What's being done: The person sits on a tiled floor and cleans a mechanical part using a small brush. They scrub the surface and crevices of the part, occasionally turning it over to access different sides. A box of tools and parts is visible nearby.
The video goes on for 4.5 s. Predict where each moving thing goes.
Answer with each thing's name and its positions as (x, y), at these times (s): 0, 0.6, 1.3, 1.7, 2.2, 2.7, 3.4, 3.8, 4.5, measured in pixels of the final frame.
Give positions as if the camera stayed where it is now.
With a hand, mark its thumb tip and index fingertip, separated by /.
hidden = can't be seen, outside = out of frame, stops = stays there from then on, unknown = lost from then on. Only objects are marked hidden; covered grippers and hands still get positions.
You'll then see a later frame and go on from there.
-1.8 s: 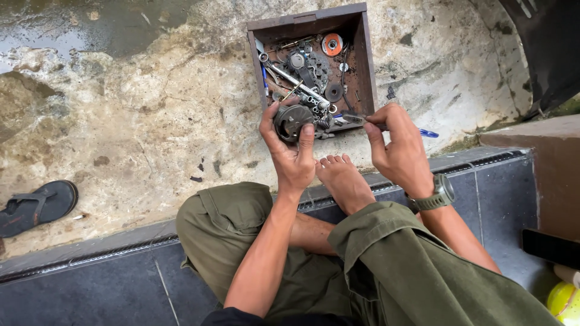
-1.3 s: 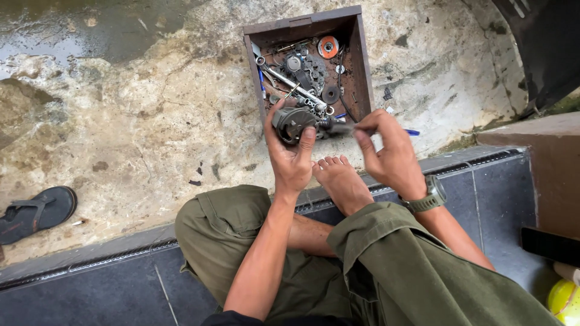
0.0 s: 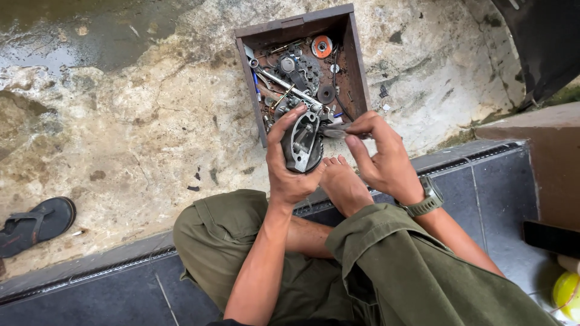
grey metal mechanical part with spring: (304, 140) (302, 139) (303, 139) (310, 143) (312, 143) (307, 141) (324, 148) (327, 150) (326, 155)
small blue-handled brush: (362, 133) (371, 135) (359, 133) (362, 136) (363, 138) (372, 138) (384, 112) (371, 117) (378, 114)
left hand: (322, 155)/(292, 115) (318, 155)/(288, 113) (315, 154)/(294, 112) (327, 154)/(306, 121) (328, 155)/(308, 122) (323, 153)/(298, 117) (336, 165)/(318, 131) (340, 166)/(323, 131) (332, 169)/(326, 136)
right hand: (351, 136)/(350, 132) (355, 136)/(357, 133) (348, 143)/(344, 138) (351, 140)/(347, 134) (348, 140)/(348, 136) (362, 136)/(360, 134) (387, 117)/(371, 120) (369, 124)/(357, 134) (370, 122)/(362, 130)

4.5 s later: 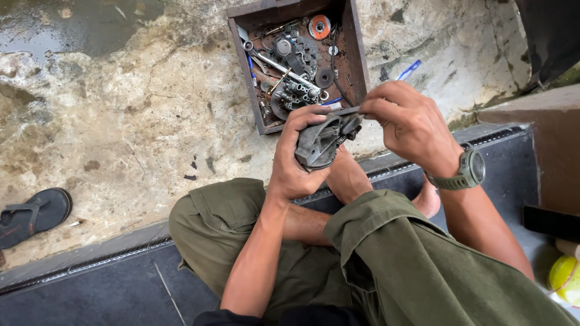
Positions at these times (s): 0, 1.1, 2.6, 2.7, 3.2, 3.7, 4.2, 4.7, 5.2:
grey metal mechanical part with spring: (324, 140) (318, 142) (322, 127) (322, 124) (326, 124) (328, 128) (329, 133) (334, 136) (340, 143)
small blue-handled brush: (379, 96) (382, 97) (360, 124) (362, 124) (366, 125) (371, 125) (371, 127) (372, 127) (377, 127)
left hand: (330, 155)/(324, 120) (329, 156)/(313, 119) (310, 134)/(298, 105) (339, 145)/(296, 104) (341, 137)/(308, 100) (338, 143)/(311, 100) (346, 149)/(318, 107) (350, 154)/(324, 109) (352, 164)/(340, 117)
right hand: (370, 105)/(362, 114) (377, 104)/(365, 113) (353, 103)/(341, 111) (357, 102)/(346, 113) (364, 100)/(352, 113) (366, 104)/(356, 115) stops

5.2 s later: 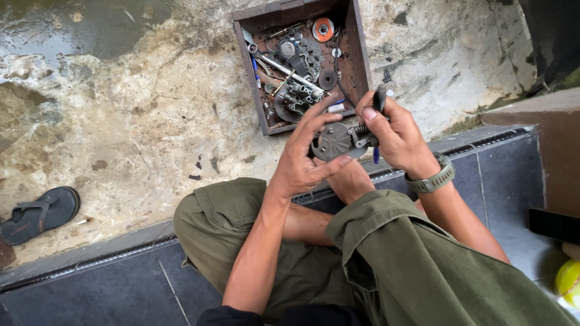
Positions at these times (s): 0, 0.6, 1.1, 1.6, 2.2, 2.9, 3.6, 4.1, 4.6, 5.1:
grey metal mechanical part with spring: (342, 141) (342, 138) (336, 132) (326, 120) (317, 113) (318, 112) (273, 97) (269, 94) (278, 83) (296, 67)
small blue-handled brush: (378, 126) (378, 123) (375, 123) (400, 105) (361, 124) (357, 131) (380, 107) (375, 104) (358, 107) (365, 104)
left hand: (353, 161)/(341, 116) (353, 156)/(338, 110) (349, 148)/(324, 108) (341, 139)/(311, 102) (336, 132)/(300, 91) (335, 129)/(304, 94) (296, 106)/(252, 92) (290, 96)/(250, 88) (295, 85)/(262, 69) (308, 83)/(282, 52)
right hand: (367, 108)/(356, 118) (369, 103)/(359, 113) (368, 103)/(358, 113) (399, 102)/(401, 84) (346, 125)/(350, 115) (346, 131)/(340, 124) (374, 105)/(370, 99) (372, 108)/(370, 96) (357, 111)/(355, 97) (364, 105)/(360, 94)

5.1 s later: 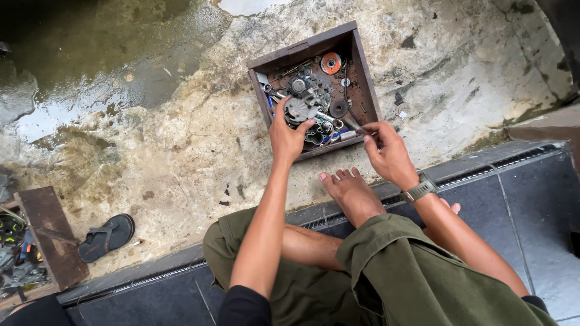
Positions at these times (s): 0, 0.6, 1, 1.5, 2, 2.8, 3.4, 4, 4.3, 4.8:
grey metal mechanical part with spring: (303, 109) (341, 135) (341, 140) (349, 147) (345, 144) (349, 153) stops
small blue-handled brush: (370, 137) (386, 137) (384, 147) (380, 145) (379, 145) (384, 146) (386, 146) (391, 146) stops
left hand: (314, 122)/(290, 97) (345, 149)/(330, 129) (344, 153)/(332, 133) (353, 166)/(340, 127) (356, 160)/(333, 122) (361, 170)/(338, 134) (365, 171)/(340, 131) stops
right hand: (369, 138)/(364, 128) (362, 157)/(371, 130) (363, 154)/(373, 137) (373, 140)/(369, 133) (374, 138)/(368, 128) (377, 144)/(375, 132) (380, 137)/(374, 132) (385, 137)/(382, 131) (384, 138)/(381, 132) (381, 142)/(378, 133)

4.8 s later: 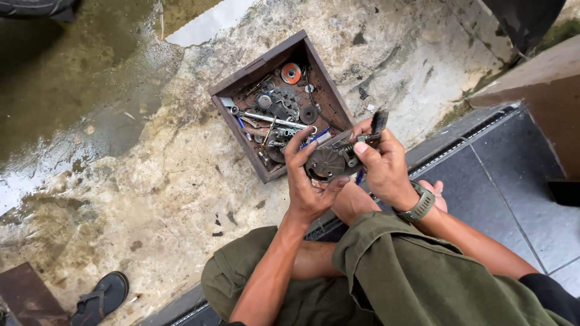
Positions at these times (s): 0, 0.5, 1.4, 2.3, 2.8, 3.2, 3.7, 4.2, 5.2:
grey metal mechanical part with spring: (332, 159) (325, 158) (330, 178) (329, 150) (344, 154) (342, 163) (336, 161) (326, 156) (328, 157)
small blue-handled brush: (370, 147) (369, 150) (349, 168) (346, 142) (356, 133) (357, 133) (353, 133) (360, 160) (361, 161)
left hand: (349, 179)/(315, 142) (331, 177)/(307, 138) (324, 168)/(322, 162) (311, 153)/(309, 152) (328, 168)/(301, 123) (335, 178)/(320, 143) (314, 166)/(308, 152) (309, 161)/(301, 149) (310, 163)/(302, 146)
right hand: (357, 143)/(352, 135) (350, 157)/(349, 145) (337, 177)/(342, 170) (320, 174)/(336, 136) (364, 154)/(357, 148) (360, 156)/(344, 141) (351, 164)/(346, 137) (330, 173)/(329, 163) (332, 173)/(334, 165)

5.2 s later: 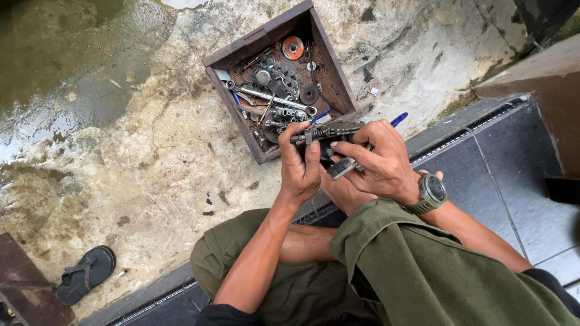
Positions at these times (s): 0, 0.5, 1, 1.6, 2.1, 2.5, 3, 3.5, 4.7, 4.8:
grey metal mechanical part with spring: (333, 139) (332, 139) (330, 139) (330, 137) (328, 134) (328, 132) (326, 131) (325, 131) (280, 142) (272, 145)
small blue-handled brush: (368, 146) (365, 145) (365, 146) (363, 146) (360, 145) (361, 145) (359, 147) (358, 148) (320, 147) (315, 151)
left hand: (312, 145)/(305, 126) (311, 143)/(302, 124) (310, 144)/(302, 124) (312, 142)/(302, 121) (309, 138)/(299, 116) (311, 139)/(302, 116) (309, 139)/(298, 116) (309, 138)/(300, 114) (264, 150)/(241, 127) (258, 155)/(234, 132)
right hand: (336, 157)/(338, 149) (337, 154)/(337, 148) (335, 155)/(336, 149) (334, 154)/(335, 147) (334, 155)/(332, 143) (335, 155)/(332, 142) (334, 151)/(322, 145) (336, 151)/(321, 143) (304, 153)/(280, 151) (298, 158)/(269, 162)

